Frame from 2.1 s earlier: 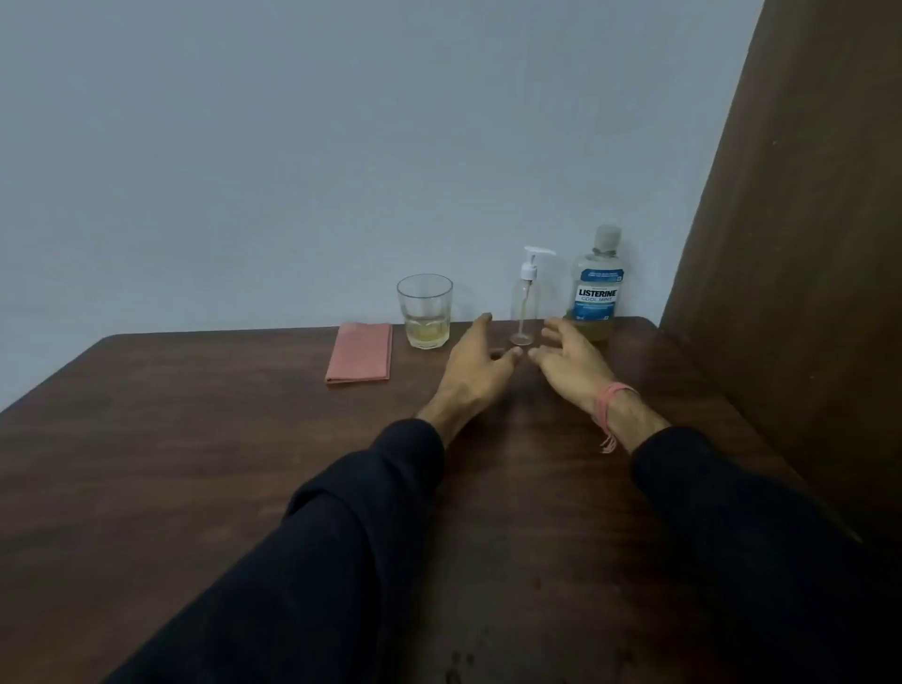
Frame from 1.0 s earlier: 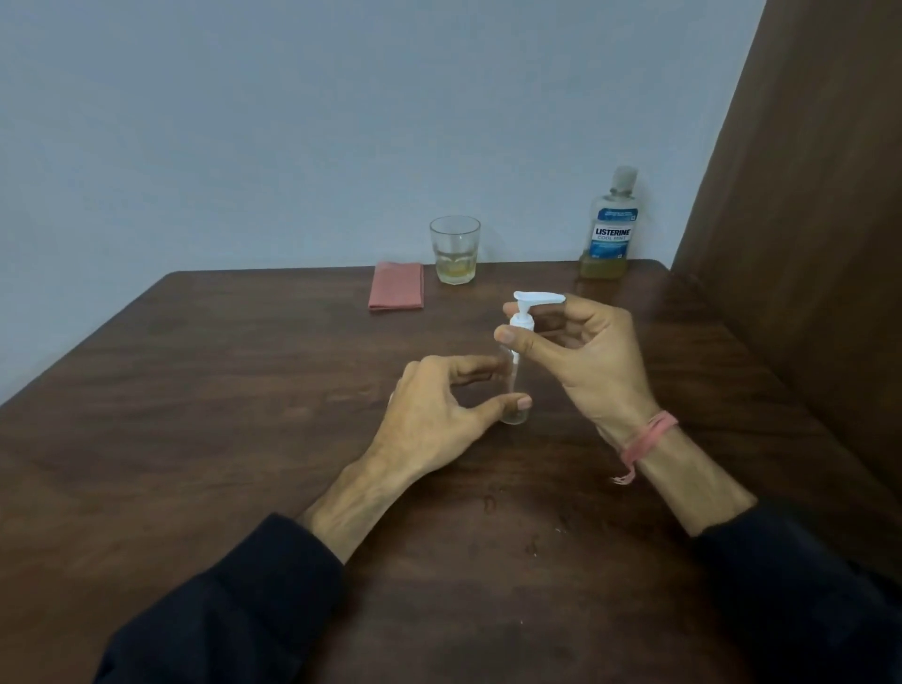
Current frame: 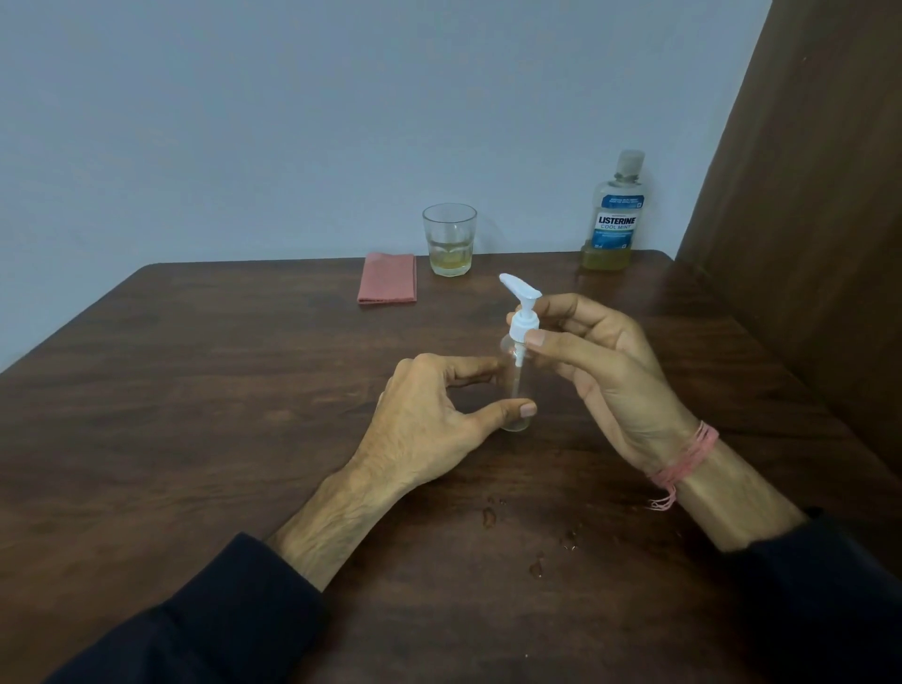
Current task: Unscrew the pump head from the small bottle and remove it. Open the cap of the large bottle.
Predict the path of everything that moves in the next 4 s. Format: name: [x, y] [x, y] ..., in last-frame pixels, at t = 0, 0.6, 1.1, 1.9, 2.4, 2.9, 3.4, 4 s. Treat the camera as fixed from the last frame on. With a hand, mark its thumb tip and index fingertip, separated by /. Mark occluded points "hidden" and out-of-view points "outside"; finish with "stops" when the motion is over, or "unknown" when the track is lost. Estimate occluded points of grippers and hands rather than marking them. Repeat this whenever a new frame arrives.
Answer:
white pump head with tube: [523, 329] [523, 327] [518, 325] [699, 190] [580, 347] [571, 371] stops
left hand: [530, 403]/[505, 363] [530, 402]/[509, 366] [532, 402]/[505, 362] [520, 393]/[504, 354] [516, 390]/[499, 351] [525, 396]/[496, 354] [493, 391]/[464, 298] [608, 228]/[573, 194]
right hand: [527, 339]/[522, 314] [519, 342]/[514, 310] [526, 337]/[512, 312] [699, 216]/[657, 192] [565, 346]/[578, 356] [550, 375]/[572, 368] [583, 341]/[605, 343] [619, 246]/[651, 219]

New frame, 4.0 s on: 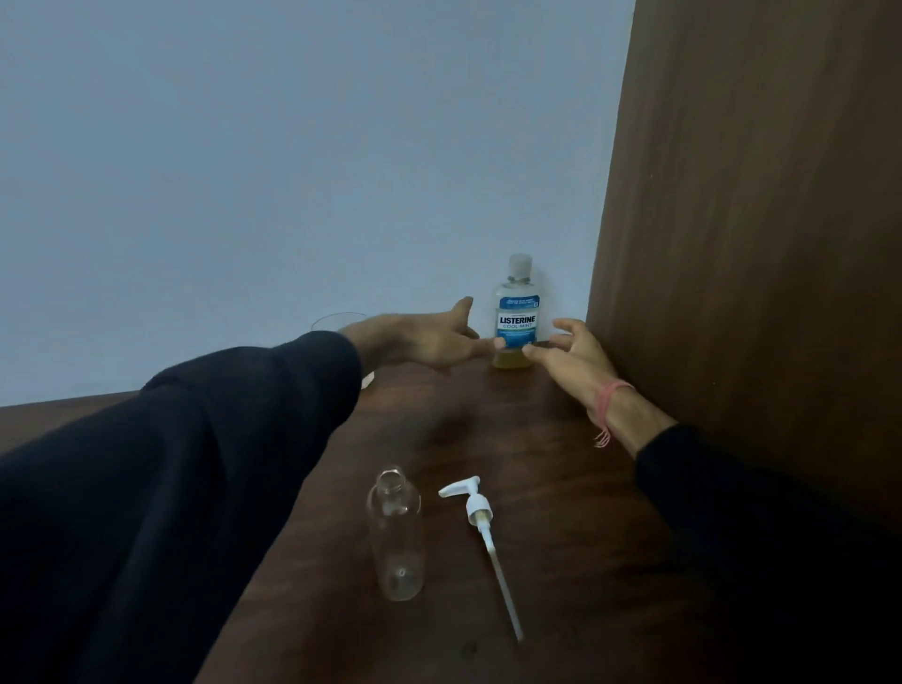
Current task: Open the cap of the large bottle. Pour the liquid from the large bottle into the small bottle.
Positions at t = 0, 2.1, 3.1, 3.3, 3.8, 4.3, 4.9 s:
large Listerine bottle: [516, 322] [578, 472] [580, 472] [580, 471] [577, 465] [572, 461] [525, 432]
translucent bottle cap: [520, 265] hidden [595, 364] [587, 323] [252, 448] [289, 612] hidden
left hand: [507, 335]/[471, 297] [628, 361]/[535, 373] [620, 316]/[561, 343] [595, 276]/[560, 305] [255, 440]/[278, 404] [325, 591]/[288, 560] [422, 529]/[382, 455]
right hand: [523, 348]/[550, 316] [569, 426]/[573, 376] [580, 430]/[577, 380] [580, 433]/[575, 386] [580, 432]/[574, 379] [571, 448]/[580, 377] [498, 450]/[505, 362]

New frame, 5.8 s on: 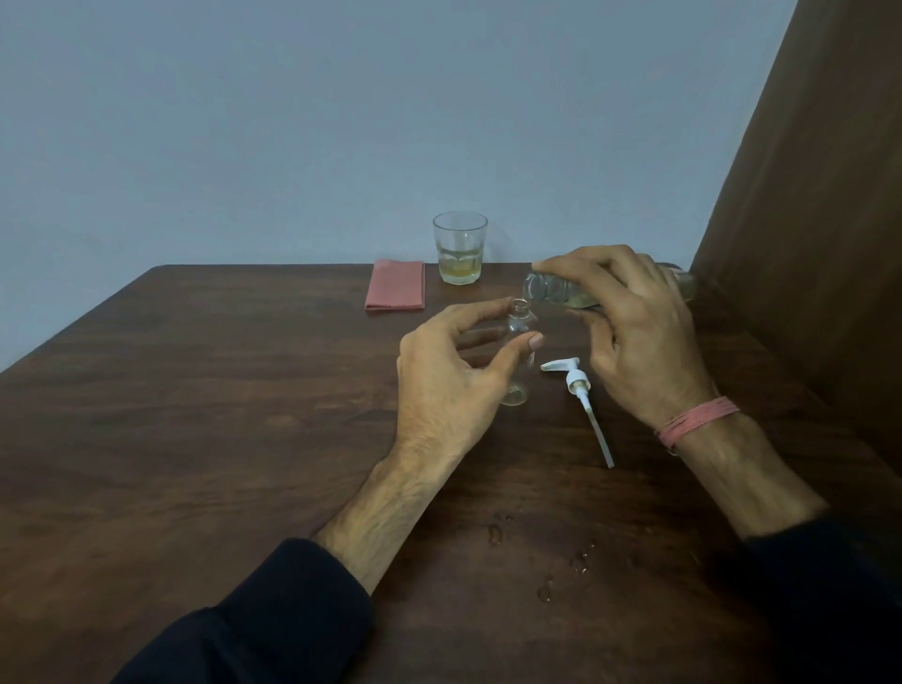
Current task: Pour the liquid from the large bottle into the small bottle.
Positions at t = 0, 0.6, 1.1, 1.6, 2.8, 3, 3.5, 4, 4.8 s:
large Listerine bottle: [609, 286] [613, 287] [615, 280] [619, 276] [620, 272] stops
right hand: [599, 316]/[552, 263] [598, 310]/[555, 261] [600, 306]/[558, 260] [603, 301]/[557, 258] [604, 298]/[556, 255] [606, 297]/[555, 255] [609, 299]/[556, 256] stops

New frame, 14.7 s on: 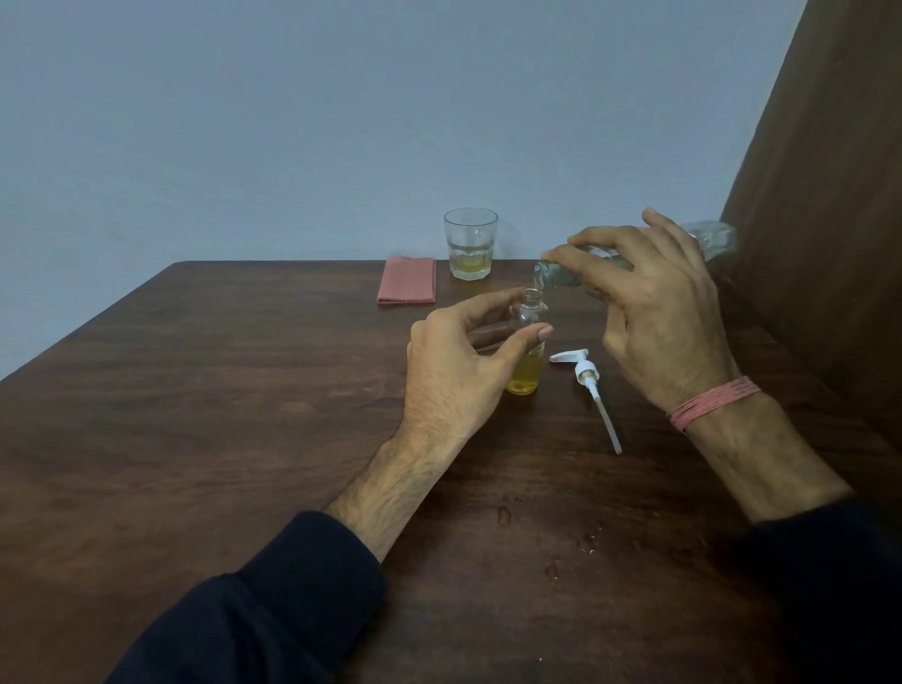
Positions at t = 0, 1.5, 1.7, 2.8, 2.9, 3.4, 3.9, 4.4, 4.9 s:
left hand: [544, 328]/[514, 288] [546, 326]/[516, 285] [545, 326]/[515, 284] [546, 335]/[513, 302] [546, 334]/[514, 305] [545, 335]/[512, 309] [545, 334]/[513, 307] [545, 331]/[511, 311] [546, 334]/[514, 315]

